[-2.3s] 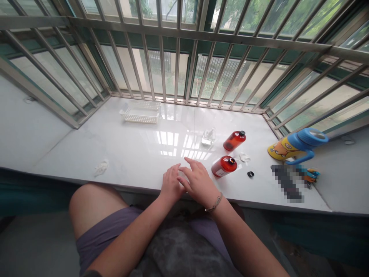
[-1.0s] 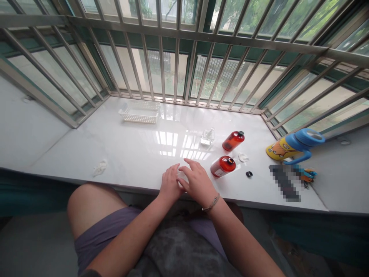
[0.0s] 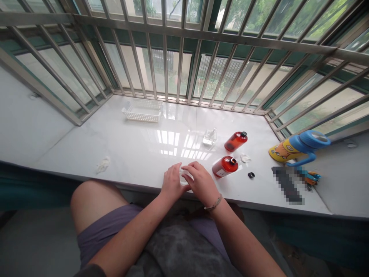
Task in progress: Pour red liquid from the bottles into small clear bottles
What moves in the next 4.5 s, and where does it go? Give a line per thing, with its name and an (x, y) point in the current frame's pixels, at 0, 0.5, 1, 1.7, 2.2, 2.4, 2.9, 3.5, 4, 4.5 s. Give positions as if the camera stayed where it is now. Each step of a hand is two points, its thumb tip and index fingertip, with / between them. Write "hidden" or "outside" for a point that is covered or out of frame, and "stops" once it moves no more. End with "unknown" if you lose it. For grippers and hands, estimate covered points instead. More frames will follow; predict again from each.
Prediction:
white pump cap with tube: hidden (186, 173) (188, 172) (188, 172) (191, 169) (192, 168) (193, 168) stops
right hand: (184, 174)/(181, 169) (194, 176)/(183, 166) (192, 172)/(188, 162) (187, 174)/(183, 165) (193, 171)/(191, 160) (193, 171)/(193, 160) (195, 171)/(194, 161) (194, 172)/(192, 164) (194, 174)/(194, 163) (193, 176)/(195, 166)

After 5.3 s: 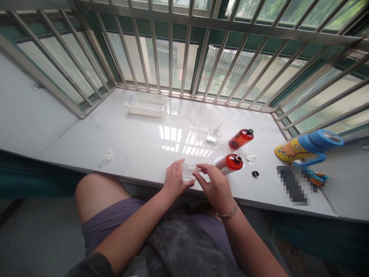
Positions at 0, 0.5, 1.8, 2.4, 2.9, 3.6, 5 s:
white pump cap with tube: (197, 169) (197, 170) (205, 174) (205, 174) (207, 176) (267, 164) (258, 160)
right hand: (197, 174)/(198, 167) (197, 174)/(199, 167) (206, 178)/(212, 171) (205, 177)/(211, 170) (206, 181)/(211, 175) (263, 164)/(274, 163) (219, 168)/(234, 156)

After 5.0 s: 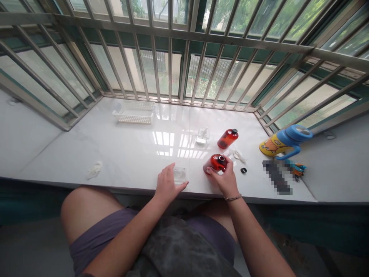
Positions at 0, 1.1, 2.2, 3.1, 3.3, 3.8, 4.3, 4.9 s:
clear square bottle: (180, 175) (184, 182) (201, 190) (200, 194) (200, 195) (196, 200) (205, 191) (209, 184)
uncapped red bottle: (216, 164) (189, 158) stops
left hand: (184, 181)/(175, 164) (187, 192)/(181, 173) (210, 210)/(198, 172) (206, 209)/(201, 180) (206, 212)/(203, 180) (199, 222)/(198, 183) (193, 220)/(191, 168) (206, 203)/(203, 175)
right hand: (209, 169)/(222, 156) (209, 176)/(206, 168) (217, 183)/(196, 178) (214, 184)/(191, 182) (215, 185)/(192, 182) (210, 199)/(194, 185) (220, 199)/(202, 175) (219, 196)/(209, 171)

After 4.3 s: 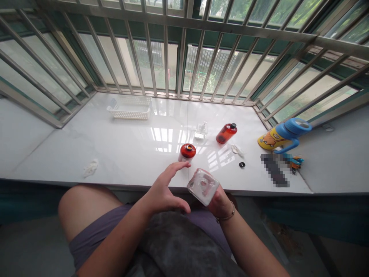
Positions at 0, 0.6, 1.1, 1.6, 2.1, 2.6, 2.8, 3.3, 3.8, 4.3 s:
clear square bottle: (203, 187) (207, 180) (208, 178) (214, 177) (214, 173) (210, 174) (207, 173) stops
uncapped red bottle: (187, 153) (187, 153) (187, 153) (187, 153) (186, 152) (181, 169) (180, 174) stops
left hand: (191, 216)/(189, 164) (205, 199)/(201, 171) (199, 190)/(188, 163) (186, 162)/(184, 151) (192, 160)/(184, 146) (184, 181)/(183, 158) (182, 185)/(184, 161) (182, 185)/(184, 161) (182, 185)/(183, 162) (182, 185)/(181, 162)
right hand: (218, 195)/(200, 171) (217, 191)/(207, 167) (214, 191)/(211, 164) (218, 190)/(218, 164) (215, 183)/(220, 163) (210, 186)/(218, 165) (206, 186)/(215, 164) (203, 185)/(211, 163) (202, 184)/(210, 162) (201, 182)/(208, 161)

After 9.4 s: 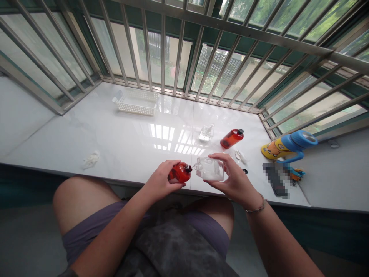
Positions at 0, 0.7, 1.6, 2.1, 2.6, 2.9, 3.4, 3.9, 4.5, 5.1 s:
clear square bottle: (210, 168) (211, 169) (210, 167) (210, 166) (211, 166) (212, 166) (212, 166) (214, 166) (216, 166) (217, 165)
right hand: (207, 179)/(211, 157) (208, 179)/(210, 157) (207, 177)/(208, 155) (208, 176)/(209, 155) (209, 175)/(209, 155) (210, 175)/(209, 154) (211, 175)/(209, 155) (212, 175)/(210, 155) (214, 175)/(211, 156) (216, 174)/(211, 156)

